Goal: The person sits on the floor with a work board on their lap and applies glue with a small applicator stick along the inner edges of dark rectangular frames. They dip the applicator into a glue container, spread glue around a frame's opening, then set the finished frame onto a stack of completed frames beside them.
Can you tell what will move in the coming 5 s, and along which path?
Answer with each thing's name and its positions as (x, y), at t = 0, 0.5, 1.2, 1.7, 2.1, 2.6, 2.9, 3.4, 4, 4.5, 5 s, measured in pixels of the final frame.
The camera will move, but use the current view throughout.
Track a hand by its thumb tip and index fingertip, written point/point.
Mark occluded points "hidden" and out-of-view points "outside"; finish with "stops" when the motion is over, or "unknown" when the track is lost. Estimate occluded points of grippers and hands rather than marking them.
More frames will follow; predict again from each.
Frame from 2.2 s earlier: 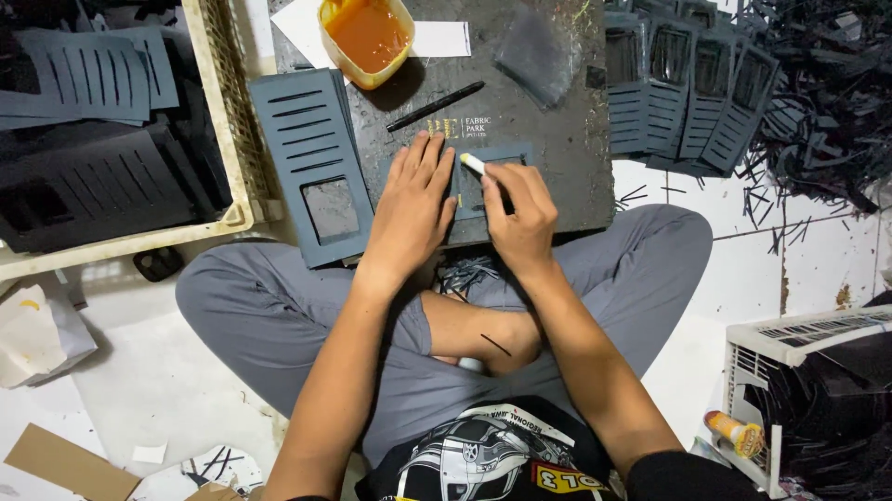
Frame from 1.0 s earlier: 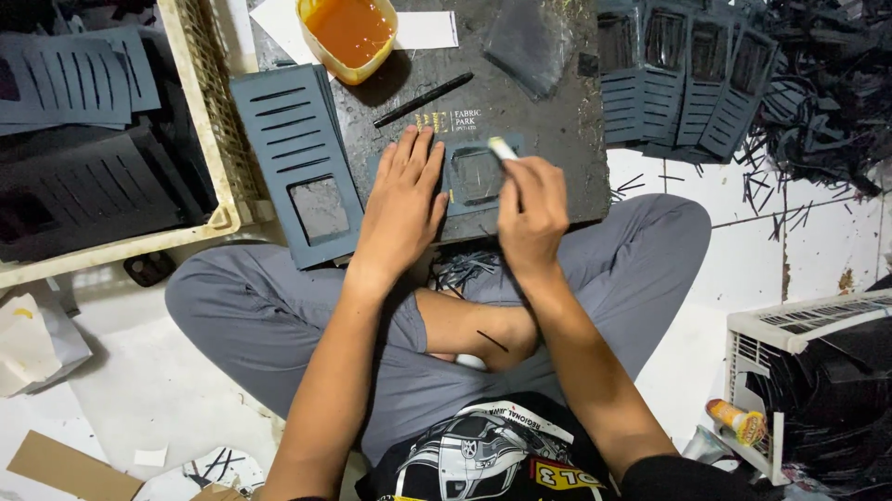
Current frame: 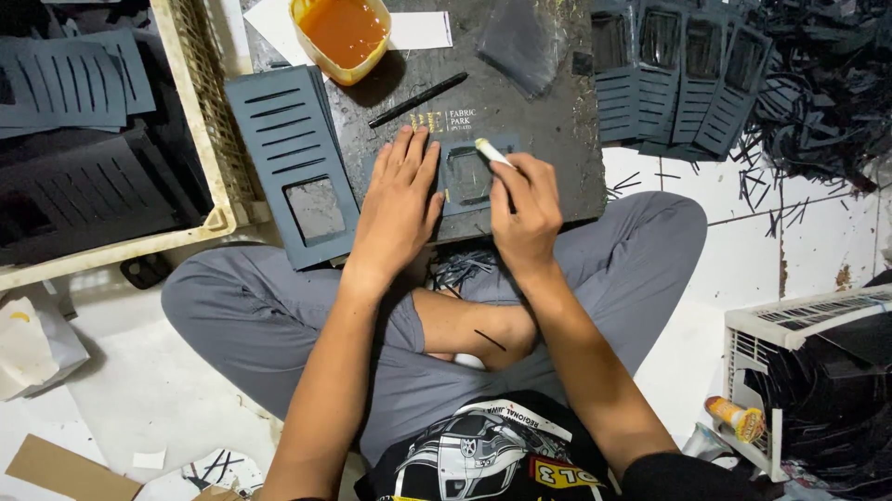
white glue applicator stick: (493, 153) (492, 103) (365, 32) (451, 54) (540, 112) (506, 150) (486, 153) (509, 148) (574, 138) (562, 149) (559, 146)
right hand: (496, 172)/(490, 163) (519, 98)/(515, 92) (357, 17)/(371, 18) (464, 35)/(446, 78) (568, 109)/(560, 103) (516, 151)/(512, 148) (489, 161)/(485, 155) (511, 160)/(507, 157) (581, 152)/(587, 138) (589, 148)/(584, 136) (499, 69)/(508, 30)

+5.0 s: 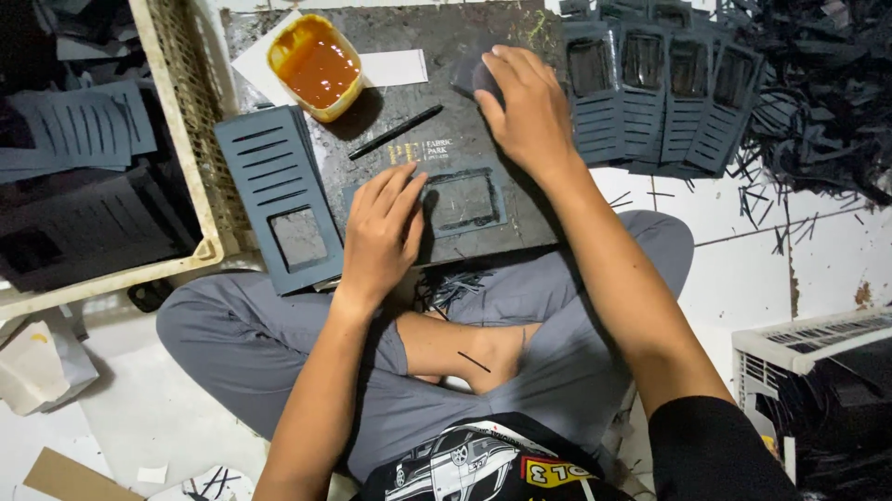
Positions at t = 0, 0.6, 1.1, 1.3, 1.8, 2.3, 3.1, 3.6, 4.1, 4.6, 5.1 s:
clear plastic window sheet: (481, 72) (486, 71) (489, 60) (534, 33) (490, 168) (458, 199) stops
left hand: (420, 209)/(422, 175) (418, 209)/(421, 180) (414, 210)/(418, 182) (414, 211)/(417, 183) (454, 233)/(463, 220) (434, 229)/(438, 226) (431, 226)/(436, 229) (433, 226)/(432, 236) (430, 226)/(429, 238) stops
right hand: (483, 94)/(489, 57) (490, 96)/(494, 64) (496, 65)/(494, 46) (551, 41)/(548, 33) (533, 195)/(533, 195) (495, 229)/(490, 230) (505, 204)/(508, 217) (502, 203)/(511, 221) stops

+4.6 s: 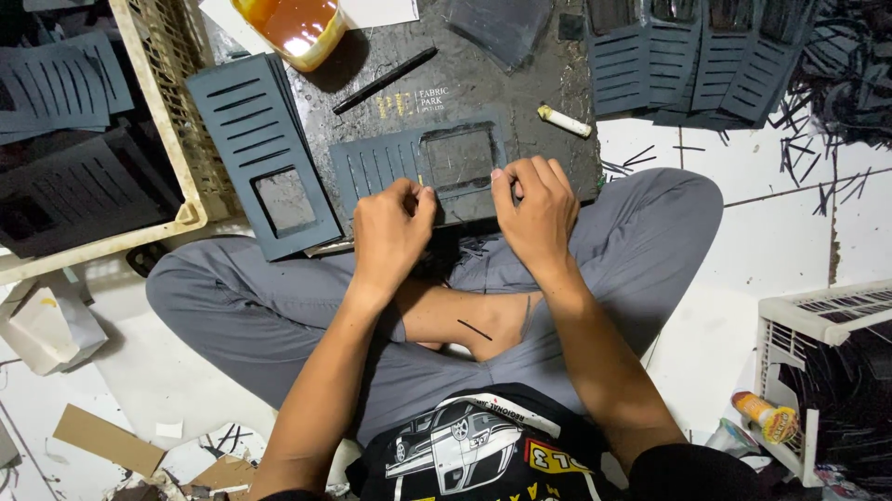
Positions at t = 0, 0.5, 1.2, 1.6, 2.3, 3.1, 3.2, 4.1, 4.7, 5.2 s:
dark blue-grey slotted frame: (420, 163) (420, 163) (420, 163) (420, 163) (420, 163) (420, 163) (420, 163) (420, 163) (420, 163) (452, 160)
left hand: (425, 191)/(422, 209) (428, 195)/(420, 212) (427, 187)/(414, 149) (429, 185)/(414, 144) (413, 133)/(381, 132) (414, 131)/(379, 130) (415, 132)/(381, 130) (482, 114)/(462, 104) (477, 108)/(452, 91) (447, 142)/(434, 106)
right hand: (497, 169)/(510, 190) (496, 169)/(510, 190) (461, 205)/(444, 186) (505, 197)/(495, 179) (440, 170)/(421, 151) (452, 163)/(431, 131) (473, 160)/(447, 129) (507, 152)/(488, 130) (502, 203)/(494, 169) (532, 241)/(513, 223)

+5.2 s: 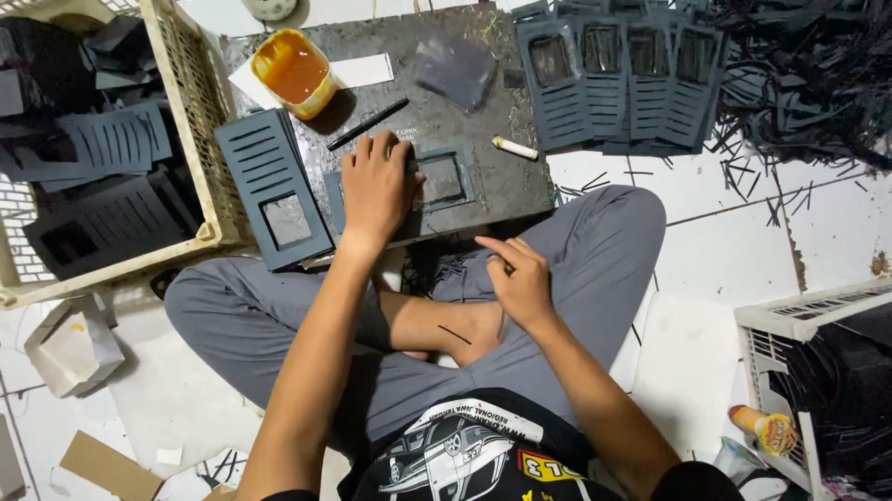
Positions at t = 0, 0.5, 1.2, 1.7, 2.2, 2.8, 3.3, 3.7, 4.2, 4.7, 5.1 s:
white glue applicator stick: (516, 147) (516, 147) (516, 147) (516, 147) (516, 147) (532, 145) (548, 142) (550, 143) (555, 147) (557, 150) (562, 155)
dark blue-grey slotted frame: (414, 185) (415, 198) (571, 213) (687, 90) (717, 79) stops
clear plastic window sheet: (439, 180) (452, 183) (581, 185) (699, 56) hidden hidden hidden hidden hidden hidden hidden
left hand: (419, 180)/(406, 151) (409, 191)/(411, 162) (487, 246)/(481, 238) (408, 246)/(408, 238) (281, 199)/(281, 211) (323, 191)/(264, 166) (314, 198)/(266, 171) (314, 198)/(266, 173) (311, 203)/(273, 190) (326, 220)/(274, 200) (318, 221)/(280, 209)
right hand: (494, 259)/(475, 242) (499, 261)/(485, 247) (601, 221)/(594, 218) (637, 99)/(656, 87) (485, 217)/(476, 206) (530, 157)/(538, 137) (550, 154)/(550, 149) (553, 156)/(553, 152) (558, 160)/(558, 155) (560, 166)/(560, 161) (563, 171)/(565, 166)

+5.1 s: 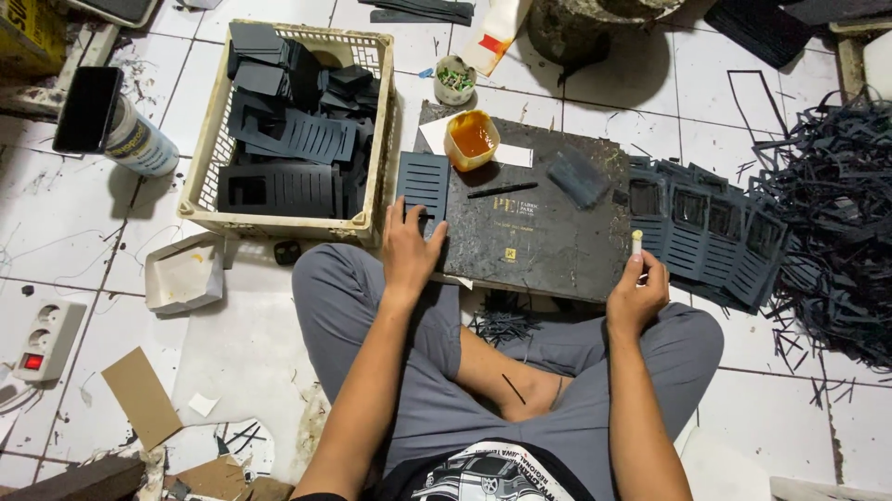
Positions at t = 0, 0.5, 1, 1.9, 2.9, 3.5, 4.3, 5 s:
white glue applicator stick: (637, 246) (628, 246) (542, 261) (558, 234) (590, 205) (595, 214) (481, 114) (522, 115)
dark blue-grey slotted frame: (421, 203) (419, 202) (436, 184) (524, 237) (516, 218) (514, 218) stops
left hand: (446, 228)/(423, 210) (430, 215)/(426, 221) (424, 205)/(424, 203) (518, 238)/(513, 227) (521, 197)/(512, 192) (524, 230)/(525, 196) (516, 230)/(515, 191) (517, 233)/(517, 196)
right hand: (636, 258)/(637, 255) (627, 257)/(635, 247) (548, 276)/(542, 261) (552, 257)/(543, 253) (579, 214)/(578, 219) (609, 221)/(599, 209) (485, 113)/(485, 105) (534, 100)/(529, 114)

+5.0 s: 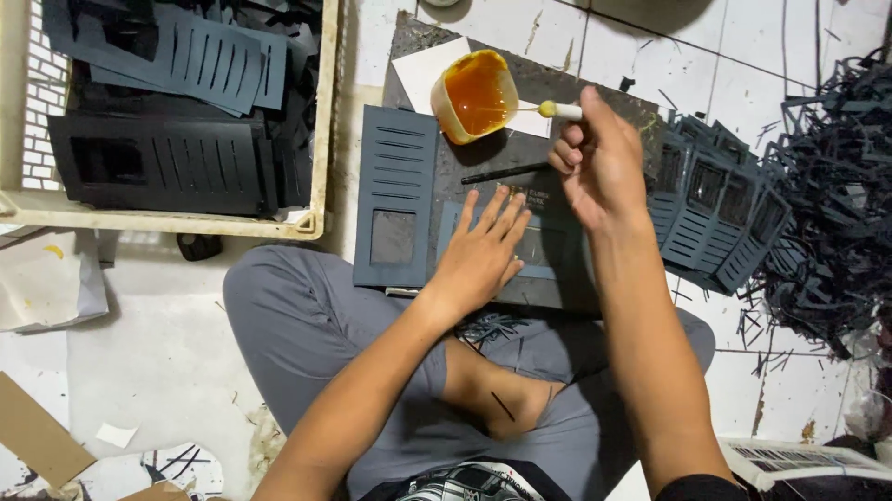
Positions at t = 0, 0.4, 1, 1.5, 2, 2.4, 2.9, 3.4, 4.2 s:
white glue applicator stick: (563, 111) (648, 102) (779, 87) (748, 215) (599, 243) (595, 243) (592, 264) stops
left hand: (519, 262)/(525, 211) (519, 263)/(525, 212) (521, 265)/(526, 212) (526, 262)/(538, 207) (552, 276)/(559, 219) (553, 276)/(560, 220) (552, 275)/(559, 219) (543, 266)/(556, 222) (540, 277)/(549, 223)
right hand: (591, 95)/(577, 115) (670, 125)/(656, 93) (784, 120)/(806, 109) (781, 229)/(765, 220) (603, 248)/(608, 242) (598, 250)/(602, 245) (596, 268)/(598, 266) stops

